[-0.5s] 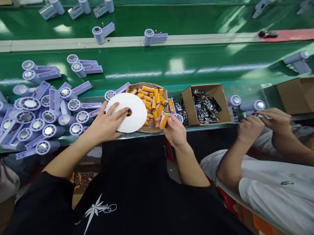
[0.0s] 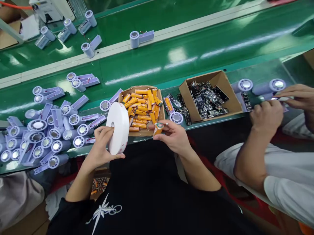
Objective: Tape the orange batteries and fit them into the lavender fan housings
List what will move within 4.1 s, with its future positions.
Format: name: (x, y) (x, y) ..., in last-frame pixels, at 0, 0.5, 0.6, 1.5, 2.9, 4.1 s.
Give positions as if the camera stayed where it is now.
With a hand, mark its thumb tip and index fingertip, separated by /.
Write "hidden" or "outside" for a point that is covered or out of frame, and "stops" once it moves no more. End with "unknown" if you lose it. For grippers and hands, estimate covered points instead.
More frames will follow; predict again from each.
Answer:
white tape roll: (118, 129) (116, 129) (113, 125) (123, 149) (112, 141) (114, 143)
orange battery: (158, 129) (151, 120) hidden hidden hidden hidden
left hand: (126, 156)/(117, 130) (128, 155)/(116, 130) (129, 149)/(115, 129) (119, 158)/(122, 151) (112, 163)/(114, 151) (114, 165)/(114, 154)
right hand: (151, 139)/(153, 127) (136, 126)/(136, 115) (126, 155)/(126, 131) (143, 157)/(138, 157) (136, 157)/(134, 160) (137, 154)/(134, 158)

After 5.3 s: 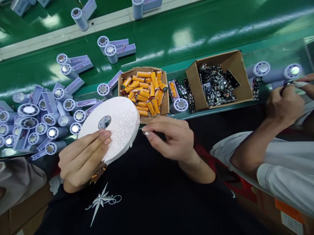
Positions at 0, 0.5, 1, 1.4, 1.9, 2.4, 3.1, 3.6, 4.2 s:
white tape roll: (110, 128) (111, 129) (112, 130) (103, 148) (118, 144) (120, 162) (124, 157) (124, 155) (124, 154)
right hand: (146, 130)/(144, 133) (134, 137)/(135, 141) (142, 136)/(145, 143) (163, 131)/(168, 137) (145, 142)/(149, 147) (140, 161)/(136, 162) (142, 157)/(144, 162) (141, 153)/(142, 157) (142, 159)/(146, 163)

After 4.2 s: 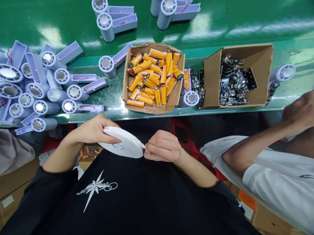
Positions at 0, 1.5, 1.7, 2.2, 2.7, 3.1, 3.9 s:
white tape roll: (122, 142) (127, 145) (126, 143) (129, 129) (161, 73) stops
orange battery: hidden (133, 134) (142, 135) hidden outside outside hidden
lavender fan housing: (173, 13) (173, 13) (173, 13) (173, 13) outside (224, 2) outside
left hand: (120, 141)/(121, 139) (136, 144)/(143, 118) (138, 141)/(144, 116) (141, 116)/(140, 97) (205, 14)/(201, 10) (205, 22)/(200, 25) (215, 46)/(215, 36)
right hand: (142, 149)/(145, 154) (139, 131)/(136, 129) (136, 130)/(138, 126) outside outside outside (216, 9)/(219, 12)

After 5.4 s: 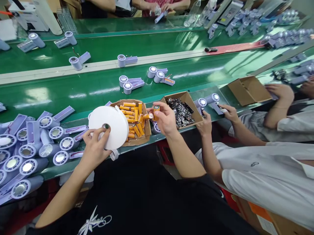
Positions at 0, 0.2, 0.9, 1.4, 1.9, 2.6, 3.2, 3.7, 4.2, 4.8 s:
white tape roll: (108, 127) (107, 127) (108, 128) (110, 130) (122, 126) (128, 126) stops
orange battery: (150, 116) (144, 128) (140, 121) (138, 124) (196, 93) (204, 108) (119, 83) (132, 88) (131, 85) (131, 85)
lavender fan housing: (156, 71) (156, 71) (156, 71) (156, 71) (156, 71) (155, 55) (109, 89) (116, 86) (124, 82) (124, 82)
left hand: (105, 145)/(110, 130) (106, 144)/(110, 129) (104, 144)/(112, 129) (102, 144)/(116, 132) (116, 144)/(124, 129) (140, 68)/(145, 62) (111, 95)/(113, 93) unknown
right hand: (151, 112)/(150, 105) (140, 110)/(134, 104) (137, 118)/(129, 109) (134, 121)/(128, 117) (195, 92)/(194, 88) (200, 109)/(207, 105) (117, 86)/(117, 82) (130, 91)/(129, 90) (134, 94)/(136, 97) (138, 144)/(142, 142)

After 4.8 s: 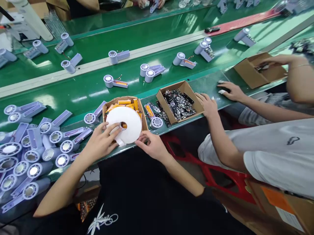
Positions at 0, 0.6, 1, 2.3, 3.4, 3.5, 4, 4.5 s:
white tape roll: (123, 125) (112, 115) (90, 125) (106, 133) (120, 129) (121, 127) (124, 134) (124, 134)
orange battery: hidden hidden hidden (131, 128) (190, 82) (180, 105) (196, 115) (133, 80)
lavender fan housing: (154, 74) (154, 74) (154, 74) (154, 74) (154, 74) (154, 74) (176, 66) (123, 90)
left hand: (116, 141)/(122, 129) (109, 133)/(114, 121) (102, 140)/(93, 127) (105, 147)/(112, 135) (117, 153)/(123, 130) (123, 138)/(124, 127) (169, 75)/(173, 69) (122, 92)/(123, 92)
right hand: (134, 142)/(138, 139) (133, 140)/(135, 137) (129, 129)/(128, 130) (121, 131)/(135, 131) (184, 88)/(193, 71) (182, 104)/(198, 86) (194, 114)/(203, 110) (133, 84)/(129, 78)

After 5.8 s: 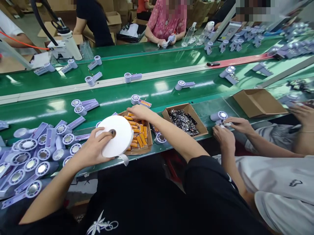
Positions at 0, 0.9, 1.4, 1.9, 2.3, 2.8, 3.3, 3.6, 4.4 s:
white tape roll: (114, 135) (110, 133) (122, 133) (122, 133) (122, 133) (122, 133) (119, 133) (106, 136) (103, 134)
orange battery: hidden (142, 127) (214, 125) (175, 107) (138, 90) (137, 97) (136, 104) stops
orange battery: hidden hidden hidden hidden hidden hidden hidden (145, 125) (134, 137)
lavender fan housing: (184, 85) (184, 85) (184, 85) (166, 87) (123, 103) (123, 104) (131, 101) stops
left hand: (112, 155)/(115, 139) (122, 147)/(117, 132) (177, 101)/(174, 97) (157, 91)/(160, 90) (123, 106)/(123, 107) (126, 102)/(128, 102) (110, 148)/(122, 141) (100, 152)/(110, 136) (111, 147)/(107, 136)
right hand: (133, 114)/(129, 111) (139, 127)/(139, 121) (205, 132)/(210, 129) unknown

